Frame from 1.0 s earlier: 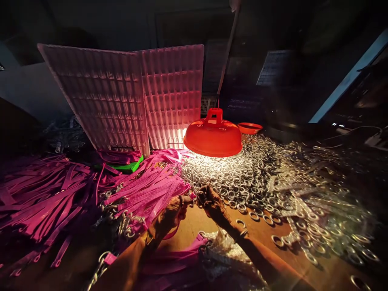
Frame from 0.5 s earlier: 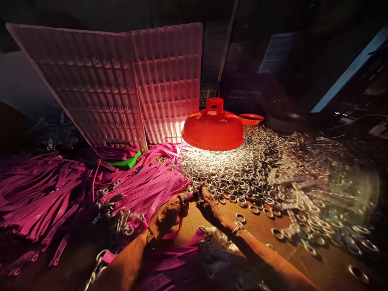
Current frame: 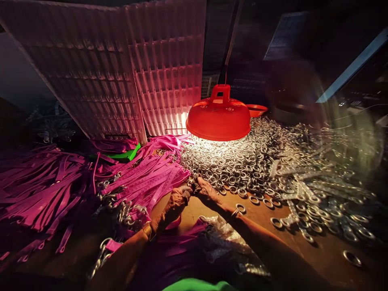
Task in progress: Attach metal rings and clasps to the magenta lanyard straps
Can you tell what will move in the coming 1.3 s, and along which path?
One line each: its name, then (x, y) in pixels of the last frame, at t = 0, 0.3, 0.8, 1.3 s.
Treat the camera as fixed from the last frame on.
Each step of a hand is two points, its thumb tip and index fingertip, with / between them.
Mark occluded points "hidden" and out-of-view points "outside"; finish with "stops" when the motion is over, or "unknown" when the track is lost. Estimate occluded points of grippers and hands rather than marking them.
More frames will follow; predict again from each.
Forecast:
magenta lanyard strap: (176, 222) (166, 223) (140, 248) (144, 260)
metal ring with clasp: (193, 185) (190, 188) (204, 268) (205, 279)
right hand: (193, 186)/(195, 188) (191, 193)/(190, 189) (211, 274)/(200, 262) outside/(200, 280)

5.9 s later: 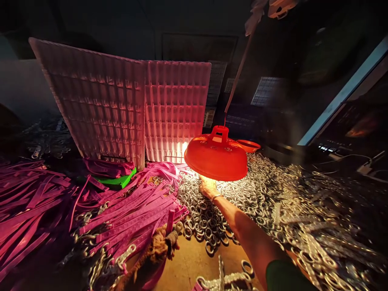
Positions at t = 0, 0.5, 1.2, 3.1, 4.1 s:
magenta lanyard strap: hidden hidden (157, 277) (162, 289) outside
metal ring with clasp: hidden (195, 209) (188, 228) (190, 229) outside
right hand: (204, 184)/(197, 179) (197, 205)/(194, 210) (189, 224)/(188, 220) (193, 232)/(192, 231) outside

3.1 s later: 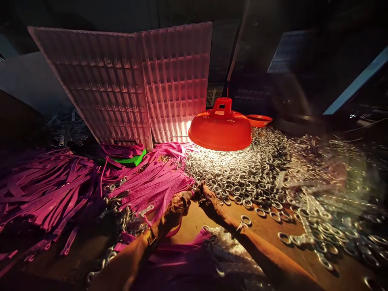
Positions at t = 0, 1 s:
magenta lanyard strap: (175, 230) (157, 241)
metal ring with clasp: (196, 192) (212, 263)
right hand: (198, 193)/(197, 193) (214, 277)/(211, 272)

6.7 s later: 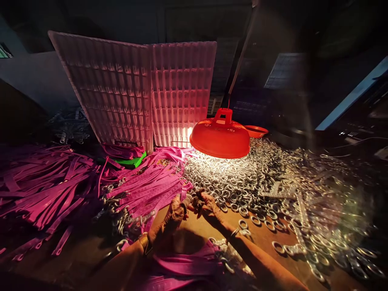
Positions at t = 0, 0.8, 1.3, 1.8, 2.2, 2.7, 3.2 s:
magenta lanyard strap: (175, 226) (168, 233) (172, 233) (177, 232) (174, 237) (161, 259) (153, 258)
metal ring with clasp: (192, 200) (187, 200) (192, 198) (197, 195) (195, 199) (202, 238) (208, 280)
right hand: (198, 205)/(197, 205) (192, 201)/(191, 202) (205, 178)/(203, 180) (198, 193)/(199, 198) (198, 195)/(199, 201) (201, 249)/(198, 240) (201, 290)/(201, 285)

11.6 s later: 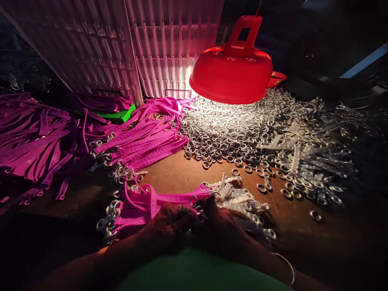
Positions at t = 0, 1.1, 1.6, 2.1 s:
magenta lanyard strap: (151, 198) (148, 192) (151, 181) (147, 183)
metal ring with clasp: (196, 204) (200, 200) (199, 183) (194, 182)
left hand: (197, 216)/(194, 232) (198, 196)/(198, 206) (199, 181)/(202, 189) (195, 179)/(192, 188)
right hand: (202, 209)/(198, 223) (206, 190)/(201, 185) (191, 171)/(187, 180) (220, 144)/(221, 146)

